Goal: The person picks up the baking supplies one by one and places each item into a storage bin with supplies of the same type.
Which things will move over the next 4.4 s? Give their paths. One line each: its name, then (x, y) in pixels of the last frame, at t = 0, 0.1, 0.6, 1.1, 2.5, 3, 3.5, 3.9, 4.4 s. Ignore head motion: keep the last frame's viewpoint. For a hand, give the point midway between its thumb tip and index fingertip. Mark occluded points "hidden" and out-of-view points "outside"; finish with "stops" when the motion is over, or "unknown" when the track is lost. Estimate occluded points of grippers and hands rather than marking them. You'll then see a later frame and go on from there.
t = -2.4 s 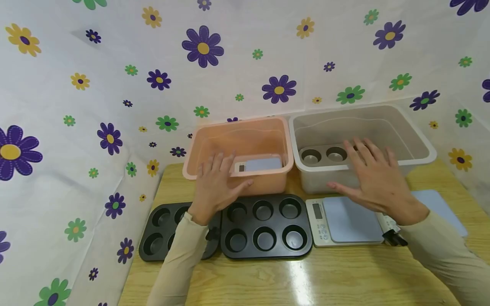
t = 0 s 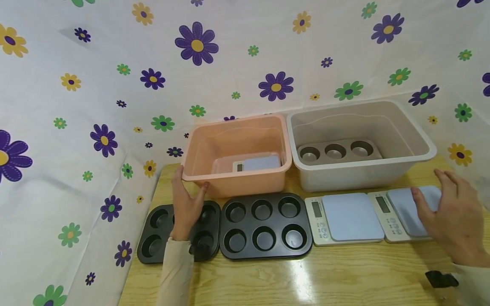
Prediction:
white kitchen scale with pale blue top: (410, 212) (410, 212) (410, 212) (405, 205) hidden hidden (400, 203) (388, 196) (321, 163)
right hand: (424, 177) (427, 179) (441, 190) (444, 201) unknown

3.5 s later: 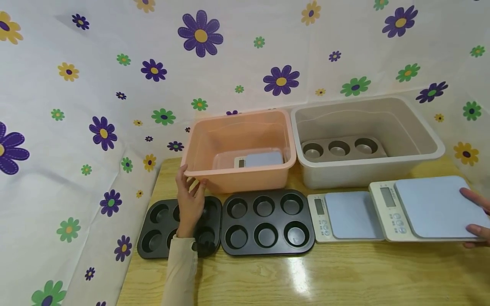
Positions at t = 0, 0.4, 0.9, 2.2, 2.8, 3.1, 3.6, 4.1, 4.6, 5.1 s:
white kitchen scale with pale blue top: (430, 208) (421, 204) (386, 186) (311, 150) (285, 139) (278, 131) (261, 131) (253, 137) (249, 140) (254, 140)
right hand: (454, 203) (449, 201) (414, 184) (336, 151) (309, 136) (302, 127) (282, 122) (270, 127) (263, 131) (266, 133)

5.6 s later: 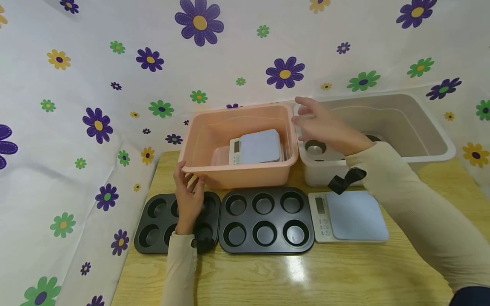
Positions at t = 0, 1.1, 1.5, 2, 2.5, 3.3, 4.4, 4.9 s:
right hand: (294, 108) (344, 133) (352, 148) (367, 168) (376, 180) (382, 197) (376, 206) (372, 203)

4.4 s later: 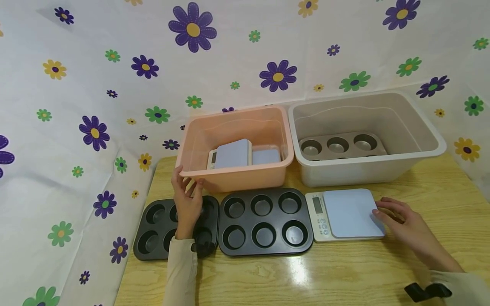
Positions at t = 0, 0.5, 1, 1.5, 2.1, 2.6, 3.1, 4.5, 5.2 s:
white kitchen scale with pale blue top: (345, 215) (346, 212) (346, 211) (348, 211) (358, 204) (362, 202) (361, 199) (315, 153) (289, 143)
right hand: (372, 203) (368, 201) (362, 202) (364, 202) (380, 198) (387, 195) (388, 190) (340, 143) (311, 131)

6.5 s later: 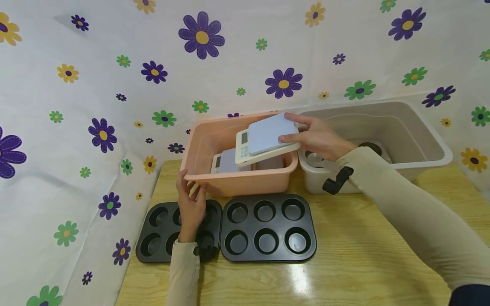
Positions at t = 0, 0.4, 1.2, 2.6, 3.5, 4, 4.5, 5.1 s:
white kitchen scale with pale blue top: (267, 139) (258, 141) (245, 147) (230, 156) stops
left hand: (200, 176) (200, 176) (200, 176) (200, 176) (194, 179) (168, 193) (152, 206) (145, 218)
right hand: (282, 127) (271, 127) (254, 134) (286, 125) (310, 129) (332, 136) (353, 153) (383, 163)

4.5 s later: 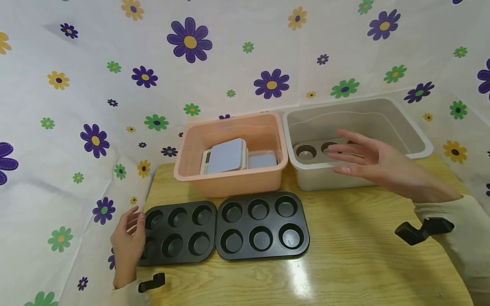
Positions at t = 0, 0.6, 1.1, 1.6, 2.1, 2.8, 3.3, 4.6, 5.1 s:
left hand: (146, 208) (139, 221) (142, 225) (145, 229) (146, 229) (145, 228) (143, 228) (133, 227) unknown
right hand: (339, 149) (367, 157) (407, 141) (440, 136) unknown

